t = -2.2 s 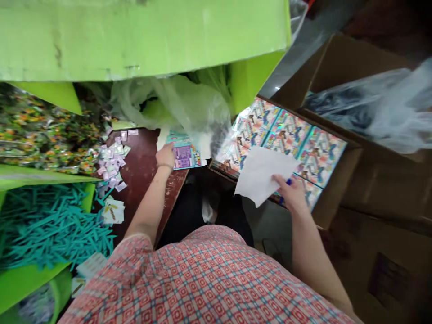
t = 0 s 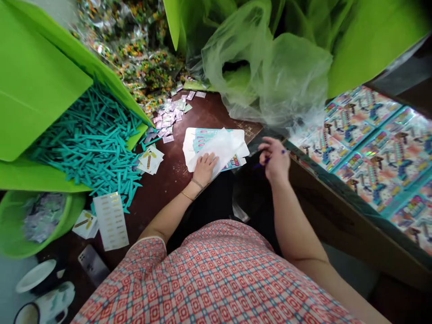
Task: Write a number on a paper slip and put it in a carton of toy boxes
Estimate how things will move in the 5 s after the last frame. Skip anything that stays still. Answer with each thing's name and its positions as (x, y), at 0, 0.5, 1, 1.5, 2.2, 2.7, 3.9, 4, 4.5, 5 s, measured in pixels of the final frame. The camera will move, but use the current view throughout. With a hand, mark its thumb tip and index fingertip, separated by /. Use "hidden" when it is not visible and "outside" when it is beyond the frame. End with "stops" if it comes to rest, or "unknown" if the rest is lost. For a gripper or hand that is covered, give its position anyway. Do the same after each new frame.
white paper slip: (220, 149) (217, 154) (217, 159) (221, 153) (219, 153) (221, 152) stops
blue pen: (236, 148) (226, 135) (226, 143) (224, 151) (226, 152) (222, 152) (227, 160) (229, 155) stops
left hand: (212, 165)/(219, 158) (209, 156)/(211, 150) (209, 168)/(203, 157) (210, 164)/(206, 153) stops

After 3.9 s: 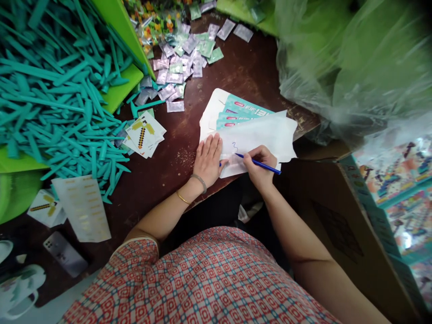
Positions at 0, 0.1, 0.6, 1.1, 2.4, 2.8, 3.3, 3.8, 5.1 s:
blue pen: (259, 164) (266, 158) (263, 155) (261, 154) (270, 146) (269, 149) (266, 149) (273, 151) (336, 244)
blue pen cap: (220, 164) (220, 164) (220, 164) (220, 164) (220, 164) (220, 164) (221, 164) (221, 164) (255, 205)
left hand: (226, 159)/(222, 139) (226, 159)/(222, 139) (226, 158)/(222, 139) (226, 158)/(222, 139) (226, 159)/(222, 139) (227, 158)/(223, 138) (227, 158)/(223, 139) (227, 158)/(223, 139) (268, 220)/(250, 204)
right hand: (243, 150)/(250, 158) (249, 146)/(254, 153) (247, 145)/(253, 149) (244, 147)/(250, 150) (250, 141)/(259, 144) (250, 142)/(257, 146) (247, 143)/(255, 147) (249, 147)/(258, 150) (341, 234)/(316, 220)

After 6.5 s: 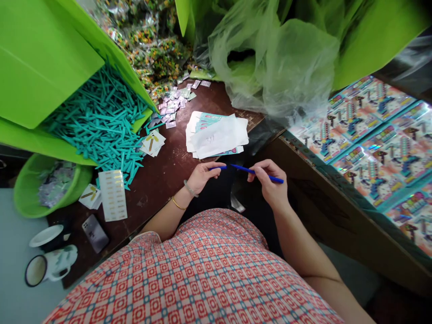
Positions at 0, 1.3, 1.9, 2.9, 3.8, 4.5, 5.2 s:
white paper slip: (217, 136) (217, 136) (217, 136) (214, 154) outside outside outside
blue pen: (259, 174) (210, 167) (216, 167) (158, 161) hidden hidden hidden
blue pen cap: (222, 168) (205, 168) (209, 174) hidden hidden hidden hidden
left hand: (223, 171)/(225, 166) (207, 170)/(210, 168) (215, 176)/(219, 175) (199, 158)/(200, 155) (399, 192)/(399, 191) (422, 185)/(413, 186) (427, 181)/(423, 179)
right hand: (253, 166)/(251, 171) (221, 165)/(226, 169) (226, 163)/(226, 165) (198, 174)/(198, 163) outside outside outside

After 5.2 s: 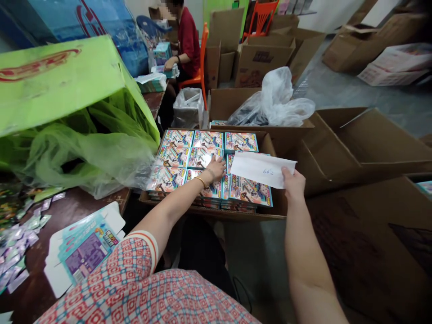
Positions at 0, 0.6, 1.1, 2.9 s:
white paper slip: (263, 168) (238, 160) (235, 155) (235, 155)
cardboard carton of toy boxes: (213, 176) (213, 176) (216, 177) (232, 138)
left hand: (224, 173)/(225, 171) (219, 171)/(219, 163) (148, 193)/(142, 187) (316, 179)/(300, 175)
right hand: (282, 165)/(281, 168) (244, 156)/(249, 151) (280, 196)/(286, 195) outside

